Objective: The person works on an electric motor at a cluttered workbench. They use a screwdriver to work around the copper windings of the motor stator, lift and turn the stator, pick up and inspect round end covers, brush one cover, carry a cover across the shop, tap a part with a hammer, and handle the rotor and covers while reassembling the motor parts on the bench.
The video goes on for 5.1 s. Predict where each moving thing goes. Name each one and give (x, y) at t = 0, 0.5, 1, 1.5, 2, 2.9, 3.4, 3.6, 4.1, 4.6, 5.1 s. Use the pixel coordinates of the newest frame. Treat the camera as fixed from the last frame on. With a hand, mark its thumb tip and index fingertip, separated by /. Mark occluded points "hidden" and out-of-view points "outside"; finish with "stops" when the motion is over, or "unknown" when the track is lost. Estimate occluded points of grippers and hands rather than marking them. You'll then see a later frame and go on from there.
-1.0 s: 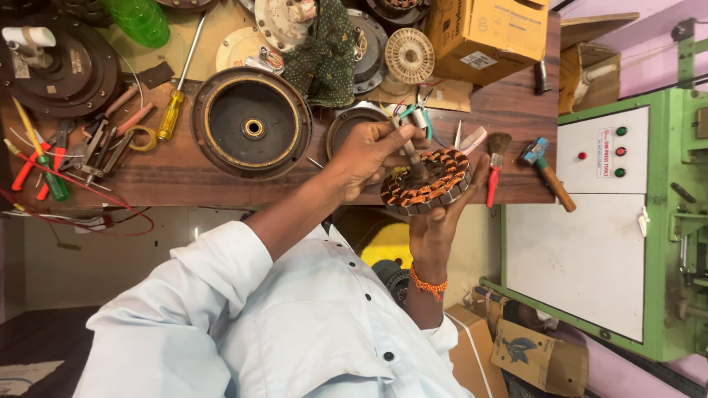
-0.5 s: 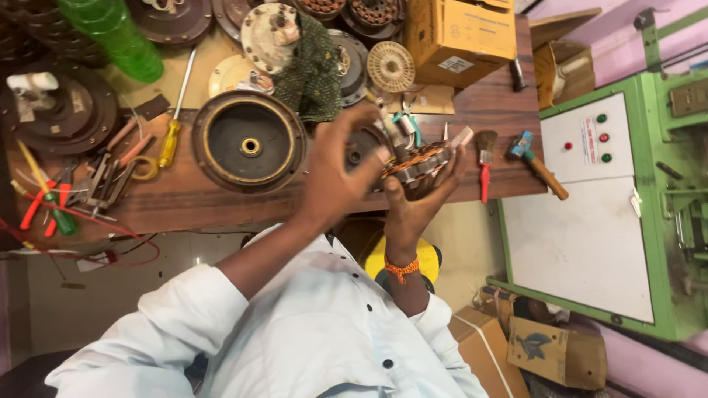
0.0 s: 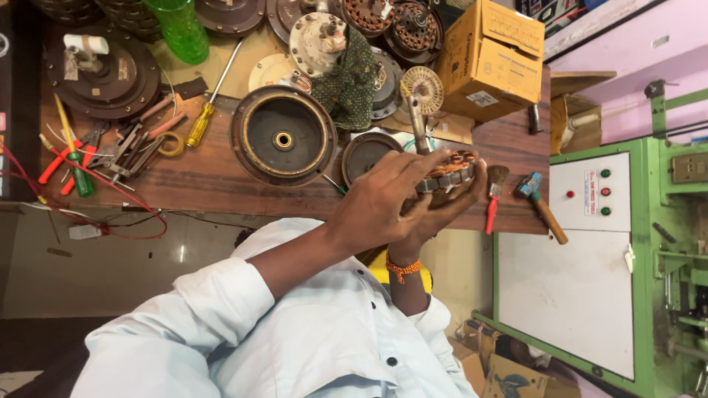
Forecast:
copper-wound motor stator with shaft: (442, 172) (450, 163) (442, 160) (444, 155) (444, 153) (439, 163) (428, 168) (422, 169) (395, 166) (390, 157) (334, 175)
left hand: (425, 200)/(442, 147) (441, 206)/(450, 138) (432, 190)/(440, 157) (431, 191)/(449, 168) (419, 189)/(445, 152) (436, 205)/(436, 167) (411, 190)/(418, 157) (401, 157)/(400, 134) (381, 119)/(390, 99) (356, 150)/(359, 98) (362, 142)/(355, 121)
right hand: (411, 172)/(478, 164) (439, 179)/(483, 157) (473, 170)/(445, 156) (474, 193)/(442, 157) (477, 175)/(459, 150) (469, 191)/(446, 163) (459, 167)/(424, 145) (454, 165)/(424, 146) (426, 161)/(387, 144) (432, 145)/(395, 121) (458, 165)/(447, 128)

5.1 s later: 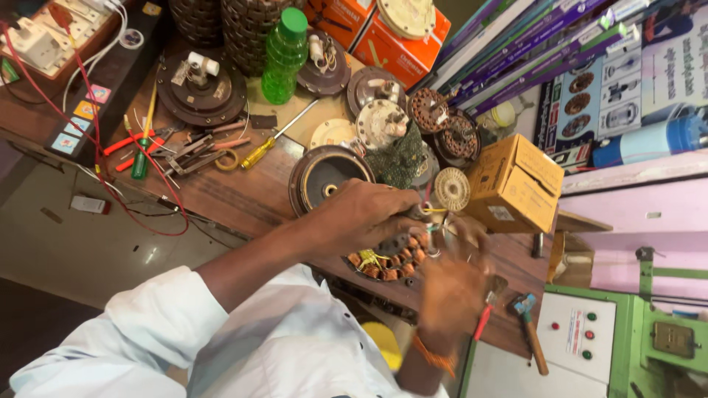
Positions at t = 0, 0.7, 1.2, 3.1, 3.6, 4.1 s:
copper-wound motor stator with shaft: (389, 250) (341, 185) (339, 196) (332, 188) stops
left hand: (415, 229)/(413, 209) (359, 182)/(348, 166) (361, 197)/(359, 180) unknown
right hand: (481, 273)/(481, 238) (449, 320)/(446, 295) (442, 317)/(437, 309) (378, 269)/(379, 257) (260, 263)/(268, 252) (253, 216)/(259, 210)

